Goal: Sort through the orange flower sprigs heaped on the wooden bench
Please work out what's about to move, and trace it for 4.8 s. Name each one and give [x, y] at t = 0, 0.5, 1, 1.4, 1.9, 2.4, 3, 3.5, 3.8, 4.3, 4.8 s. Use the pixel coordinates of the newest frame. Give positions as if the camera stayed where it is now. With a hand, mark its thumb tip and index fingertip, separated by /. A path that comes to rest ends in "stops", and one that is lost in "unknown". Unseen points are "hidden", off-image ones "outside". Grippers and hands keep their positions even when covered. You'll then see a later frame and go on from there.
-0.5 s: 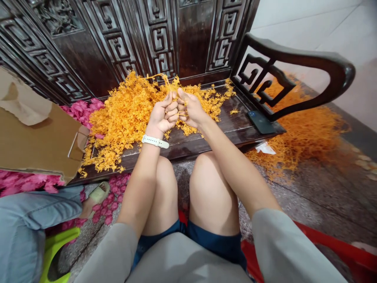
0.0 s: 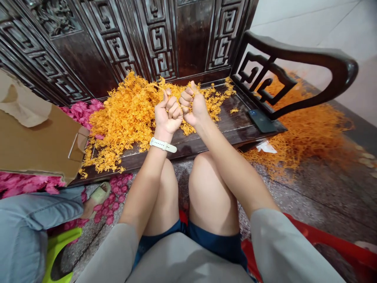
orange flower sprig: [164, 88] [137, 100] [164, 103] [174, 101] [179, 102] [179, 101] [161, 102] [158, 91] [173, 92] [170, 94] [153, 106]
left hand: [162, 86]/[176, 92] [131, 87]/[140, 98] [165, 97]/[163, 106] [174, 102]/[173, 108] [176, 103]/[175, 104] [177, 108]/[175, 111] [155, 94]/[157, 100] [161, 93]/[164, 97] [173, 100]/[175, 103] [169, 96]/[170, 104] unknown
right hand: [191, 71]/[185, 92] [175, 74]/[169, 97] [197, 91]/[195, 100] [189, 88]/[187, 92] [181, 95]/[183, 103] [178, 99]/[179, 102] [183, 96]/[185, 101] [179, 92]/[171, 106] [170, 100]/[173, 100] [170, 99]/[174, 104] [162, 105]/[161, 108]

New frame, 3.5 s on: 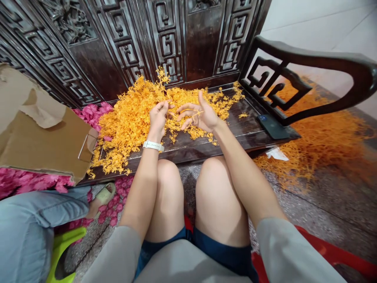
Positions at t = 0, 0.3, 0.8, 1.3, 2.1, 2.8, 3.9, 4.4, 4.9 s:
orange flower sprig: [167, 96] [182, 97] [179, 99] [163, 111] [184, 111] [166, 107] [194, 107] [190, 109] [170, 94]
left hand: [169, 98]/[172, 101] [181, 104]/[183, 108] [178, 101]/[178, 109] unknown
right hand: [189, 97]/[180, 110] [179, 105]/[182, 105] [179, 104]/[183, 109] [172, 111]/[171, 113] [181, 114]/[184, 106] [195, 101]/[200, 75] [191, 101]/[193, 105] [191, 111]/[194, 112] [198, 96]/[197, 99]

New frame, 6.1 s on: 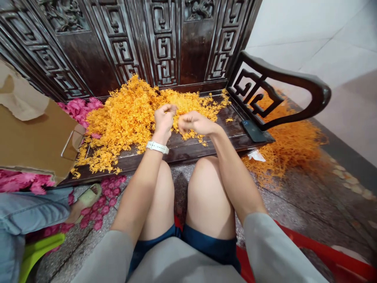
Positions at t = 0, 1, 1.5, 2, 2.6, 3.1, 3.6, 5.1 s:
orange flower sprig: [175, 115] [172, 111] [166, 109] [164, 112] [154, 110] [175, 145] hidden hidden
left hand: [174, 105]/[172, 110] [165, 106]/[165, 108] [167, 108]/[167, 110] [165, 108]/[166, 111] [143, 95]/[156, 104] [150, 100]/[159, 112] [149, 108]/[153, 113] [130, 117]/[130, 110]
right hand: [174, 129]/[180, 137] [173, 121]/[181, 126] [187, 103]/[191, 98] [176, 123]/[175, 120] [177, 106]/[176, 100] [177, 132]/[178, 134] [221, 94]/[220, 98] unknown

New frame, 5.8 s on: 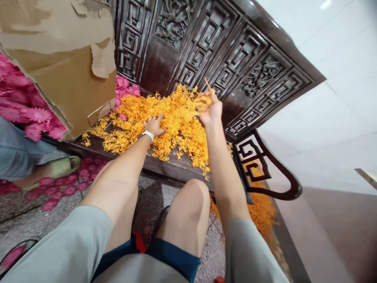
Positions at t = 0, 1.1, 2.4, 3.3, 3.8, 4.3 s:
orange flower sprig: [201, 100] [194, 111] [211, 124] [221, 123] [209, 135] [192, 125]
left hand: [167, 131]/[163, 113] [199, 116]/[197, 113] [206, 135]/[206, 132] [209, 124]/[213, 119] [211, 136]/[208, 133] [200, 120]/[194, 122]
right hand: [208, 86]/[201, 93] [191, 125]/[190, 117] [224, 141]/[226, 142] [219, 142]/[221, 132] [213, 141]/[214, 141] [216, 163]/[204, 151]

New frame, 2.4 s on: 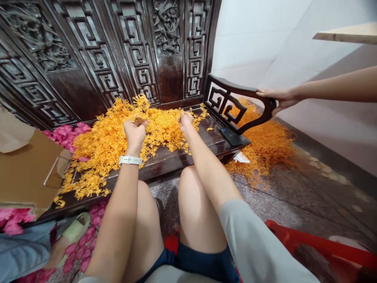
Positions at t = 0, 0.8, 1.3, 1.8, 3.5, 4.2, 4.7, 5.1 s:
orange flower sprig: [142, 109] [154, 100] [158, 117] [139, 120] [146, 102] [167, 113] [151, 115] [150, 115]
left hand: [148, 121]/[144, 119] [146, 110]/[144, 103] [161, 116]/[156, 117] [142, 111]/[139, 116] [145, 107]/[149, 113] [162, 117]/[165, 113] [148, 115]/[153, 118] [151, 116]/[157, 114]
right hand: [179, 111]/[181, 111] [167, 117]/[165, 107] [166, 120]/[166, 118] [153, 143]/[145, 139] [150, 122]/[144, 116] [162, 115]/[167, 121] [159, 137]/[153, 137] [181, 107]/[177, 113]

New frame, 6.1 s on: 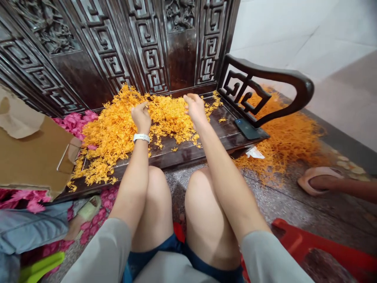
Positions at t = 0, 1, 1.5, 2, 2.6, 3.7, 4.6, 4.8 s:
orange flower sprig: [148, 102] [161, 103] [169, 103] [167, 102] [164, 99] [155, 88] [154, 101] [170, 106]
right hand: [184, 92]/[182, 95] [158, 98]/[156, 106] [181, 96]/[180, 109] [169, 100]/[171, 82] [179, 103]/[184, 103] [192, 105]/[197, 106] [182, 102]/[173, 112] [183, 99]/[179, 106]

